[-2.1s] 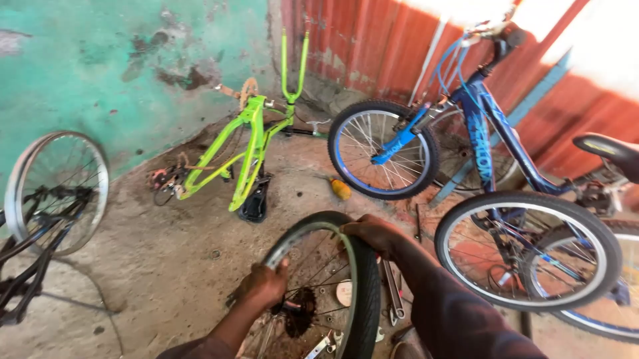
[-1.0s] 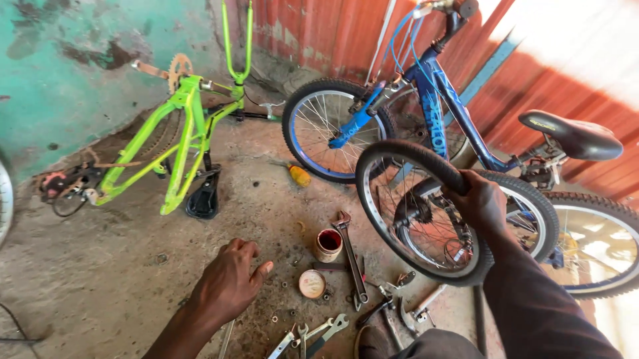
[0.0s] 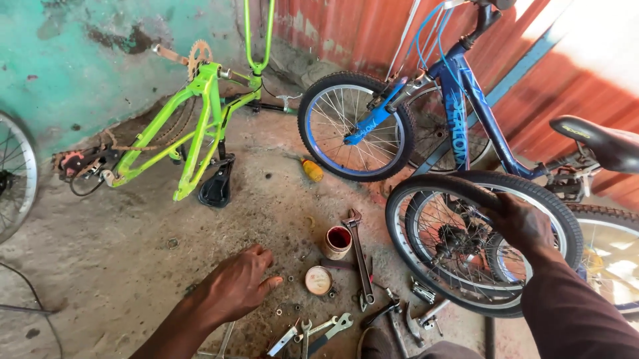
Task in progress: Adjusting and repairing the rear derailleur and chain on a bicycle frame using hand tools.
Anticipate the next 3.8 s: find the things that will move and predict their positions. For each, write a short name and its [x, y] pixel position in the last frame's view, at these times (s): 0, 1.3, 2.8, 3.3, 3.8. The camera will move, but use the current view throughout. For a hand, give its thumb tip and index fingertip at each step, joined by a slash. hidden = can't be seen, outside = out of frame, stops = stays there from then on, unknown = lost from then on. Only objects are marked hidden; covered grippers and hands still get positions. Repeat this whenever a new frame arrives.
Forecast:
yellow oil bottle with red cap: [312, 170] [299, 178] [438, 345] stops
left hand: [276, 278]/[263, 270] [228, 167]/[210, 154] [315, 303]/[306, 278] [256, 279]/[266, 266] [255, 296]/[244, 273]
right hand: [483, 211]/[492, 203] [298, 187]/[307, 177] outside/[433, 355] [356, 254]/[355, 229] [347, 248]/[346, 224]

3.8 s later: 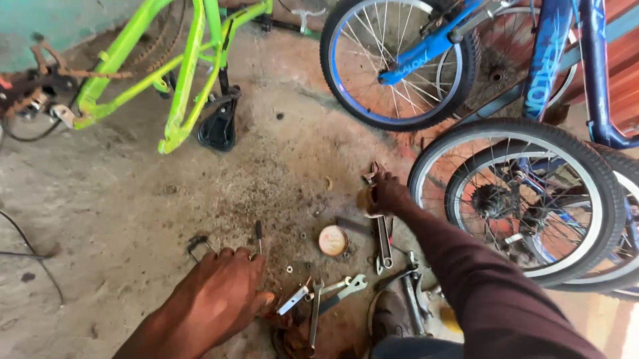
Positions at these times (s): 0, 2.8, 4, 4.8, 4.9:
beige jar of red grease: [371, 201] [424, 256] stops
pedal wrench with black and red handle: [355, 227] [301, 279] [184, 271] [244, 282] [223, 272]
left hand: [265, 297]/[252, 263] [245, 265]/[229, 274] [65, 211]/[100, 207] [145, 263]/[206, 248] [137, 245]/[182, 213]
right hand: [373, 214]/[375, 186] [280, 304]/[284, 288] outside [254, 335]/[235, 351] [248, 331]/[230, 348]

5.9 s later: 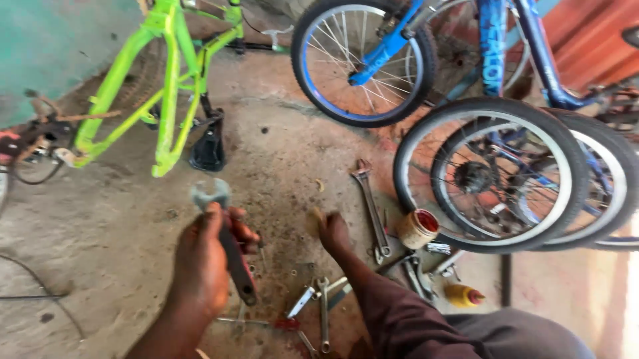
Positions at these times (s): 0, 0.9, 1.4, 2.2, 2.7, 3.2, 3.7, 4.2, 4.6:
beige jar of red grease: [417, 228] [417, 228] [426, 241] [389, 235] [509, 289] [502, 294] stops
round beige jar lid: [318, 221] [374, 201] [432, 224] [411, 234] [519, 290] [516, 295] stops
pedal wrench with black and red handle: [229, 242] [358, 264] [344, 248] [383, 217] [373, 240] [392, 248] [399, 241] [397, 252] [395, 272]
large steel adjustable wrench: [371, 208] [371, 208] [371, 208] [371, 208] [371, 208] [371, 208] [383, 215] [399, 235] [398, 251]
silver combination spanner: [324, 315] [324, 315] [324, 315] [324, 315] [324, 315] [324, 315] [324, 315] [337, 317] [337, 330]
left hand: [210, 209]/[236, 217] [347, 191]/[351, 222] [338, 240]/[338, 248] [380, 224]/[365, 212] [358, 227]/[368, 226] [382, 254]/[379, 247] [304, 262]/[302, 265] [346, 327]/[335, 302] [309, 274]/[304, 261]
right hand: [319, 225]/[324, 223] [376, 227]/[363, 174] [417, 228]/[433, 213] [419, 220]/[409, 208] [504, 288]/[535, 293] [385, 264]/[380, 262] [388, 248]/[405, 241] [396, 264]/[411, 250] [343, 254]/[338, 237]

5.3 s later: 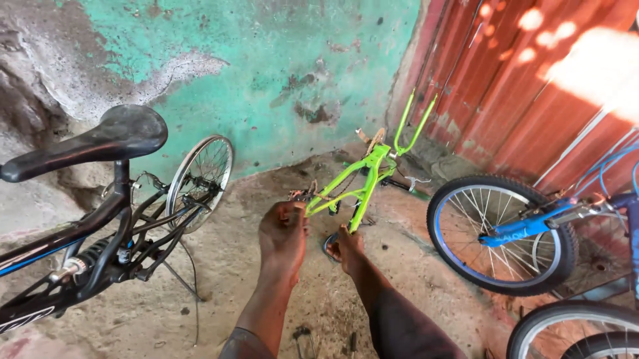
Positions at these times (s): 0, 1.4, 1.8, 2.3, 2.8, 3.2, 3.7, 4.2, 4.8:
folding hex key multi-tool: outside outside outside outside [445, 309] [363, 309] [366, 330] [390, 341] [376, 346]
lime green bicycle frame: [367, 175] [438, 235] [430, 227] stops
left hand: [300, 208]/[305, 207] [415, 308]/[385, 293] [401, 297]/[377, 281] [382, 273]/[366, 265] [483, 358]/[476, 287] [360, 293]/[393, 307] [376, 307]/[401, 309] [422, 324]/[428, 329] [412, 320]/[418, 327]
right hand: [345, 225]/[347, 232] [474, 315]/[441, 309] outside outside [533, 319]/[515, 332] [395, 348]/[403, 321] [406, 335]/[404, 325] [443, 320]/[439, 330] [418, 358]/[424, 349]

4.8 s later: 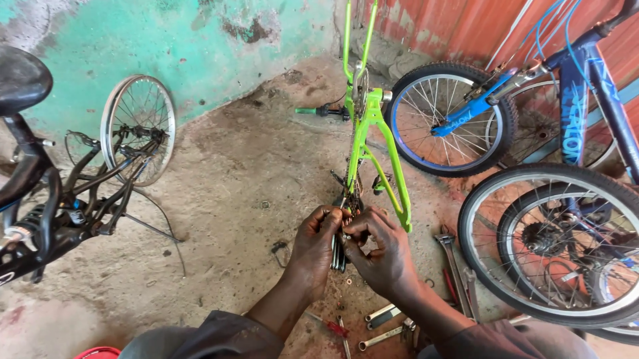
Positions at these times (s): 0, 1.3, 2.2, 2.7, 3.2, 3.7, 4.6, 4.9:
folding hex key multi-tool: [339, 247] [296, 217] [367, 185] [413, 174] [395, 185] [402, 183] [491, 182] [513, 213]
lime green bicycle frame: [370, 125] [350, 128] [356, 104] [356, 104] [359, 107] [342, 115] [320, 144] [315, 128]
left hand: [340, 214]/[347, 219] [308, 220]/[308, 219] [337, 192]/[368, 164] [313, 160]/[326, 172] [336, 167]/[337, 184] [352, 181]/[356, 200] [392, 200]/[388, 203] [377, 180]/[367, 185]
right hand: [347, 244]/[349, 235] [338, 237]/[352, 218] [363, 211]/[370, 186] [398, 175]/[404, 184] [381, 185]/[388, 192] [386, 188]/[395, 189] [481, 171]/[491, 176] [494, 200]/[499, 210]

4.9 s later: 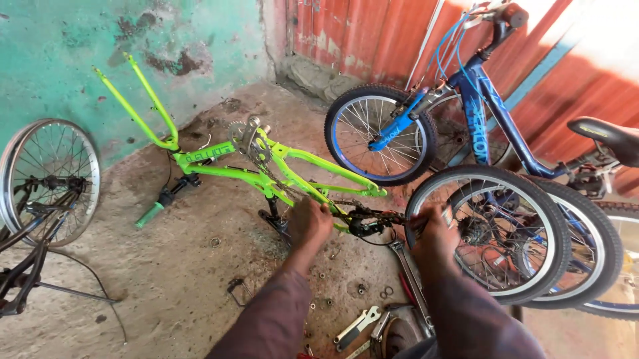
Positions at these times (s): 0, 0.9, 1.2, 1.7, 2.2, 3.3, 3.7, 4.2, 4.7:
folding hex key multi-tool: [444, 216] [285, 205] [292, 202] [303, 195] [356, 203] [391, 209] [371, 208] [415, 173] [408, 133]
lime green bicycle frame: [262, 165] [251, 173] [238, 177] [227, 188] [246, 183] [290, 161] [278, 170] [272, 160] [268, 154]
left hand: [328, 205]/[319, 211] [253, 154]/[248, 159] [249, 151]/[249, 156] [232, 153]/[244, 159] [273, 159]/[274, 163] [376, 191]/[373, 154] [380, 187]/[368, 161] [383, 179]/[371, 154] [383, 171]/[372, 159]
right hand: [428, 207]/[434, 216] [279, 216]/[291, 195] [286, 214]/[296, 195] [294, 207]/[302, 190] [342, 199]/[353, 198] [406, 198]/[399, 204] [391, 193]/[385, 199] [416, 159]/[421, 157] [396, 136]/[399, 136]

